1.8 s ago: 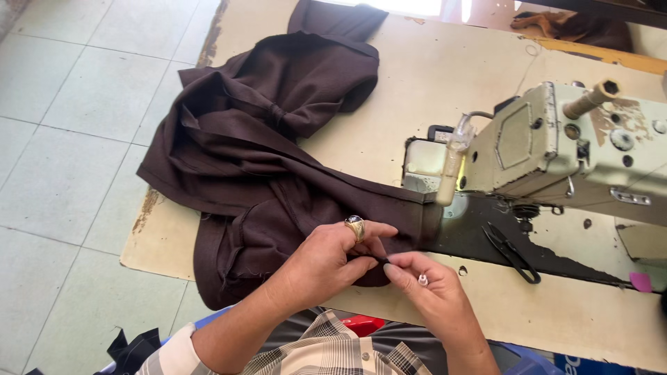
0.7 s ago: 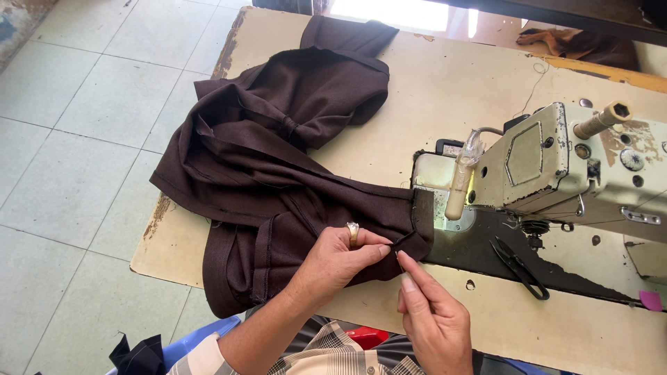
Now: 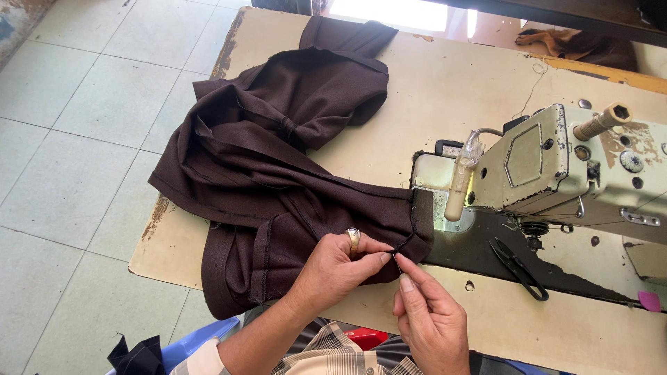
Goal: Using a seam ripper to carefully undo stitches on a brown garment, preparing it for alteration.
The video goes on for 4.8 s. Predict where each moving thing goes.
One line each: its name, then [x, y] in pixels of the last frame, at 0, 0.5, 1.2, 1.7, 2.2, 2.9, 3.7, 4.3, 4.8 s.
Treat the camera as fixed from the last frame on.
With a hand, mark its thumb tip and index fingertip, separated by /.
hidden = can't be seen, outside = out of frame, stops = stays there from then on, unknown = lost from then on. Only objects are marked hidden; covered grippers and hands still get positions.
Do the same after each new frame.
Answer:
seam ripper: [403, 275] [403, 274] [410, 255] [417, 262] [396, 276] [396, 279] [389, 267] [408, 261] [412, 246]
left hand: [387, 256]/[396, 254] [384, 250]/[388, 250] [373, 255]/[376, 258] [378, 255]/[387, 254] [380, 261]/[387, 259] [383, 267]/[390, 266] [384, 275]/[385, 272] [375, 250]/[373, 255] [377, 249]/[382, 245]
right hand: [403, 284]/[397, 256] [406, 284]/[406, 249] [393, 254]/[389, 262] [422, 266]/[407, 239] [400, 285]/[397, 248] [399, 287]/[394, 245] [390, 273]/[385, 265] [386, 252]/[388, 254] [400, 235]/[386, 231]

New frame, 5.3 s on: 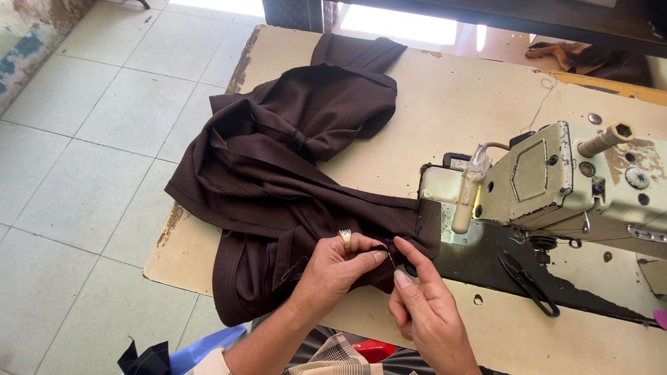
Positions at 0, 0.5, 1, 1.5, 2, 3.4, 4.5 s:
seam ripper: [397, 271] [395, 271] [393, 266] [419, 256] [416, 243] [395, 259] [422, 241]
left hand: [384, 254]/[386, 252] [382, 258]/[384, 256] [386, 261]/[388, 257] [383, 251]/[388, 246] [378, 252]/[382, 242] [382, 245]/[385, 240] [372, 222]/[386, 219]
right hand: [400, 276]/[393, 238] [398, 276]/[388, 242] [396, 272]/[388, 237] [397, 252]/[388, 247] [397, 230]/[390, 238] [398, 266]/[401, 229] [394, 224]/[396, 227]

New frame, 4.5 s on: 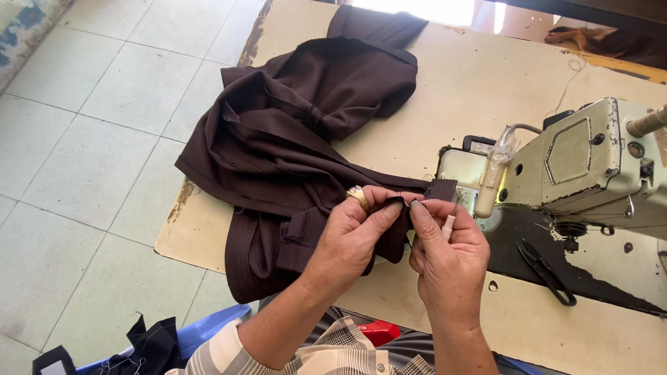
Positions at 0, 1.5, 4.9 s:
brown garment: [302, 161] [308, 163] [300, 139]
seam ripper: [448, 225] [430, 238] [474, 314]
left hand: [398, 204]/[412, 202] [419, 229]/[423, 225] outside
right hand: [419, 207]/[421, 210] [432, 241]/[427, 207] [445, 284]/[448, 274]

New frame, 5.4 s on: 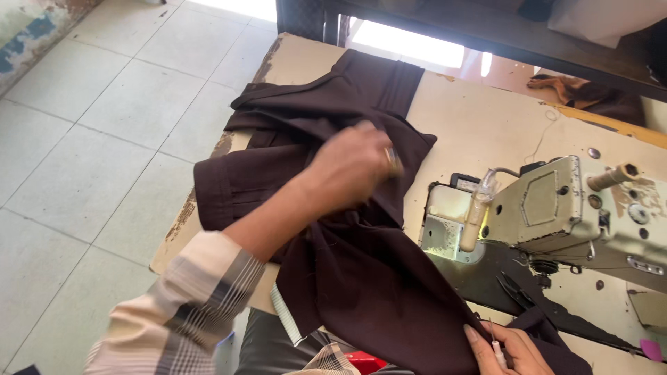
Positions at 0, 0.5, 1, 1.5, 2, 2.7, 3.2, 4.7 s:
brown garment: [349, 234] [349, 233] [348, 261] [363, 269] [360, 250] [360, 250] [361, 250] [369, 246]
seam ripper: [498, 352] [537, 330] [521, 316] [549, 336] [432, 321] [396, 272] [395, 271] [431, 273]
left hand: [374, 167]/[386, 175] [394, 188]/[384, 186] [384, 244]/[374, 230] [391, 255]/[393, 252] [387, 249]/[388, 250] [387, 254]/[392, 253] [384, 255]/[391, 251] [368, 220]/[372, 229]
right hand: [467, 331]/[480, 323] [503, 296]/[509, 292] [504, 288]/[510, 287] [525, 301]/[533, 297] [444, 325]/[445, 291] [398, 273]/[399, 240] [397, 272]/[397, 241] [410, 262]/[411, 273]

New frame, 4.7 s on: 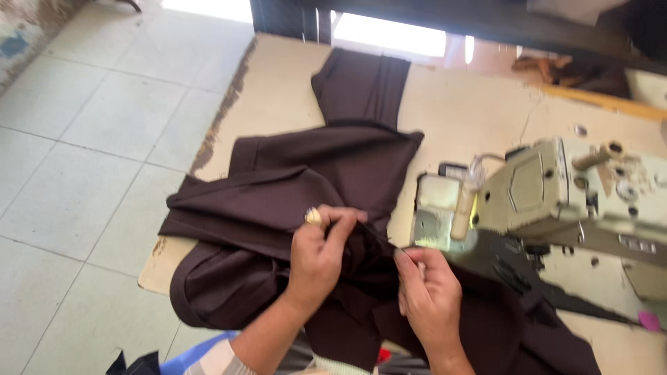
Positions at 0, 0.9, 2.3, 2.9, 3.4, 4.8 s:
seam ripper: [421, 270] [377, 261] [382, 269] [409, 277] [405, 286] [391, 273]
left hand: [352, 222]/[357, 230] [354, 224]/[353, 231] [368, 260]/[368, 258] [342, 260]/[351, 258] [371, 263]/[378, 237] [372, 251]/[374, 251]
right hand: [399, 260]/[401, 270] [377, 267]/[379, 234] [383, 276]/[394, 237] [389, 267]/[391, 266] [384, 272]/[388, 264] [392, 282]/[399, 242]

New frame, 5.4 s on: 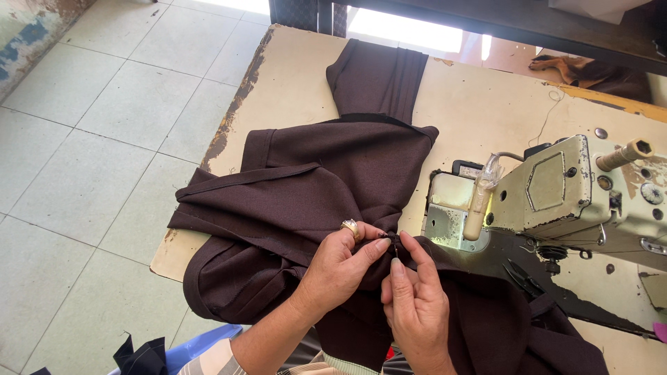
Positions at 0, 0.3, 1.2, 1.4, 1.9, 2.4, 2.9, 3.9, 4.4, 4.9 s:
seam ripper: [396, 259] [395, 261] [399, 256] [401, 252] [427, 268] [415, 278] [432, 259] [400, 262] [400, 262] [421, 269]
left hand: [386, 241]/[387, 243] [386, 239]/[386, 244] [392, 250]/[394, 248] [392, 249]/[395, 248] [387, 243]/[395, 237] [381, 241]/[385, 243] [392, 247]/[394, 243] [390, 248]/[393, 246] [390, 250]/[392, 248] [377, 253]/[375, 254]
right hand: [396, 268]/[402, 233] [394, 271]/[403, 234] [398, 265]/[401, 238] [401, 258]/[397, 244] [405, 259]/[404, 245] [399, 258]/[403, 252] [432, 264]/[427, 234] [401, 270]/[407, 236] [403, 270]/[404, 238] [399, 257]/[398, 255]

